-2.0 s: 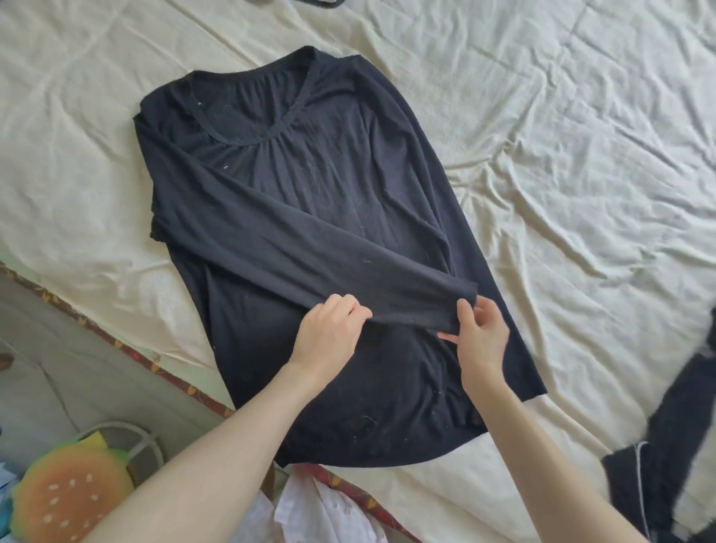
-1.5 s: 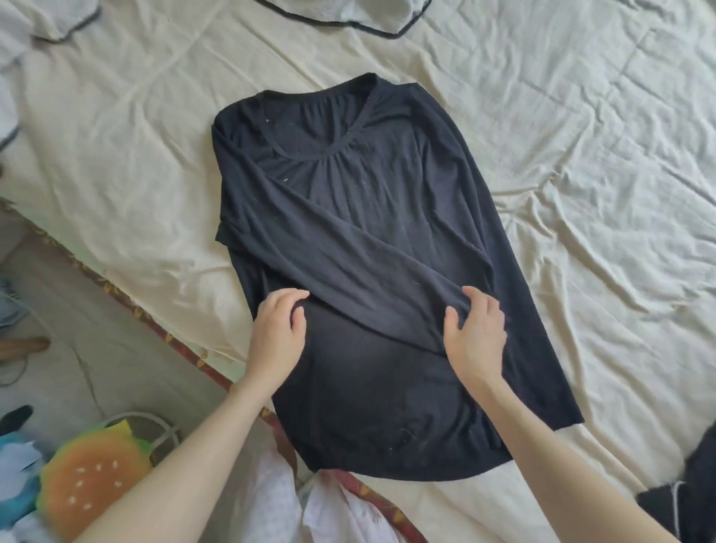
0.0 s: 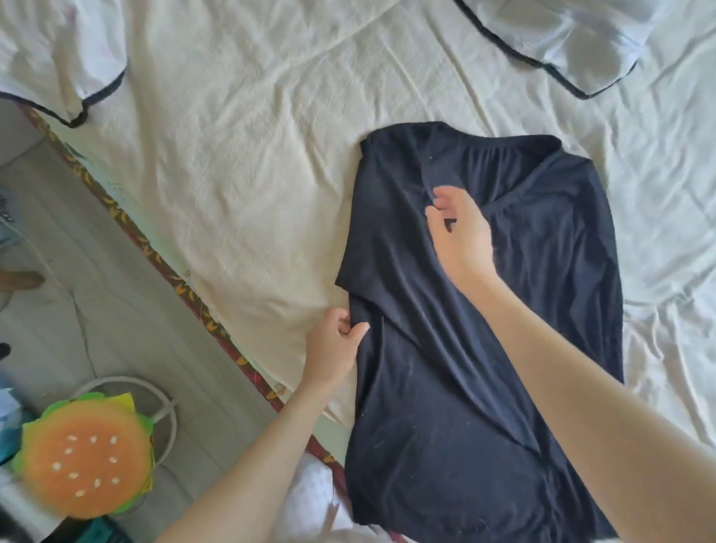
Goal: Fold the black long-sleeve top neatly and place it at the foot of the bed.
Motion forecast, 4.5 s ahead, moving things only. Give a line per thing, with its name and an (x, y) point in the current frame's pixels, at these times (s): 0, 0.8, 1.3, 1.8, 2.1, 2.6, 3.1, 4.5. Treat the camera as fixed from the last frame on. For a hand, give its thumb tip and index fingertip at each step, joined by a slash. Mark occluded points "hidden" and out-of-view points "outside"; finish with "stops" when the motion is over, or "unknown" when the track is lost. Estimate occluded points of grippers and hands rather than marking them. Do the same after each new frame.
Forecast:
black long-sleeve top: (479, 336) (484, 355) (493, 357) (624, 458) (545, 403) (490, 361) (484, 344) (487, 350)
left hand: (362, 319)/(354, 320) (496, 414)/(510, 375) (501, 418)/(509, 384) (695, 362)/(659, 355) (569, 379)/(576, 366) (473, 298)/(463, 273) (571, 170)/(570, 182) (437, 427)/(433, 436)
right hand: (431, 209)/(433, 191) (537, 463)/(545, 425) (620, 435)/(616, 451) outside (551, 482)/(530, 453) (589, 343)/(563, 344) (586, 284)/(583, 288) (505, 467)/(505, 456)

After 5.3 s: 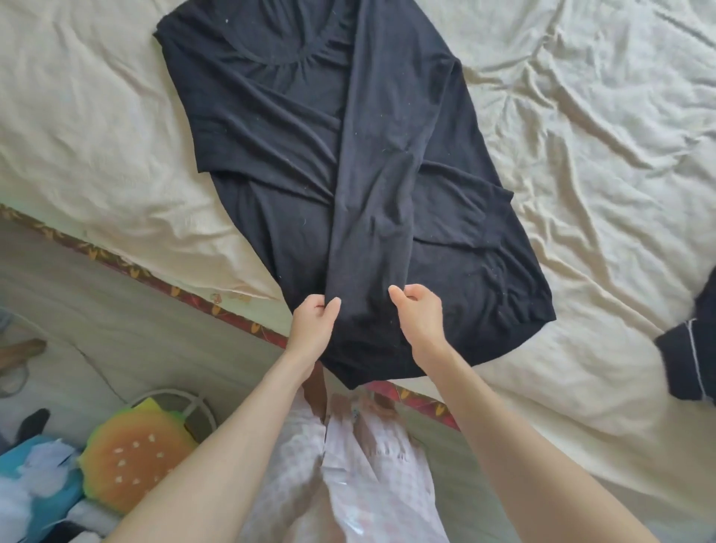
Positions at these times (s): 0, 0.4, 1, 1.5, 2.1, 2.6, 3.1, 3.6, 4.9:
black long-sleeve top: (364, 174) (367, 190) (369, 187) (386, 210) (422, 255) (384, 181) (339, 112) (333, 111) (384, 260)
left hand: (334, 298)/(334, 309) (323, 340)/(319, 337) (341, 353)/(334, 349) (320, 412)/(321, 404) (304, 427)/(303, 422) (203, 232)/(197, 229) (148, 70)/(147, 69) (210, 163)/(202, 155) (285, 372)/(282, 372)
right hand: (396, 287)/(407, 304) (395, 319)/(393, 327) (525, 285)/(538, 283) (565, 320)/(574, 328) (624, 331)/(631, 337) (577, 110)/(581, 97) outside (455, 57)/(456, 53) (509, 310)/(511, 276)

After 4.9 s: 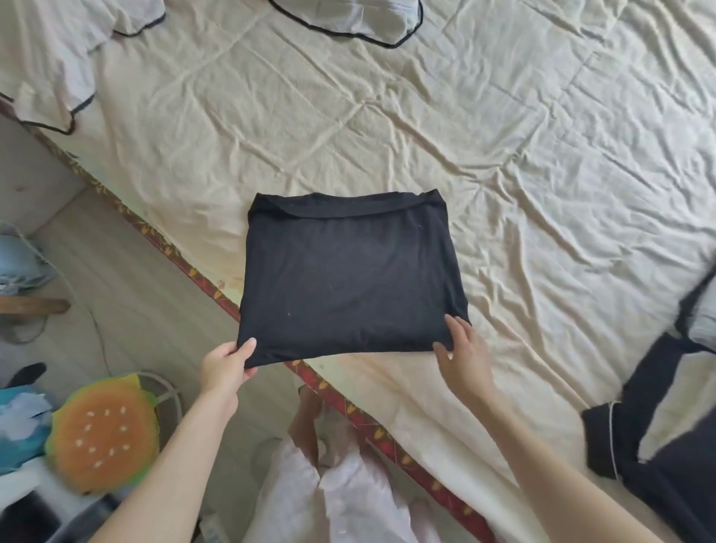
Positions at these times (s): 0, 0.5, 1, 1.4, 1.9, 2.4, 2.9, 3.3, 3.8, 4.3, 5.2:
black long-sleeve top: (350, 277) (364, 275) (413, 269) (411, 276) (410, 273) (409, 269) (407, 269) (408, 299) (411, 302) (404, 288) (458, 402)
left hand: (252, 342)/(250, 342) (298, 301)/(295, 309) (426, 336)/(430, 312) (388, 351)/(401, 327) (383, 350)/(399, 327) (388, 346)/(401, 328) (382, 326)/(375, 330) (382, 354)/(375, 360) (367, 315)/(363, 335) (363, 264)/(349, 269) (428, 357)/(419, 338)
right hand: (439, 340)/(448, 315) (384, 330)/(379, 318) (466, 304)/(455, 310) (473, 332)/(474, 323) (394, 287)/(391, 267) (409, 254)/(404, 232) (454, 313)/(461, 331) (456, 357)/(458, 365) (467, 321)/(467, 327) (449, 287)/(457, 293) (506, 431)/(506, 414)

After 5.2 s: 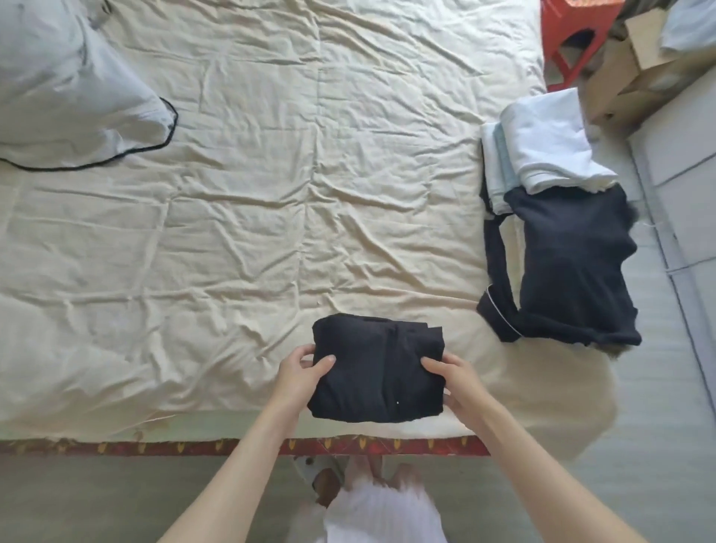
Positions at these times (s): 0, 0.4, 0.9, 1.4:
black long-sleeve top: (377, 369) (515, 339) (639, 228) (616, 246)
left hand: (331, 355)/(321, 346) (479, 294)/(478, 284) (644, 159)/(640, 149) (629, 184)/(628, 178)
right hand: (421, 363)/(416, 351) (565, 363)/(562, 347) (656, 268)/(655, 260) (629, 272)/(615, 270)

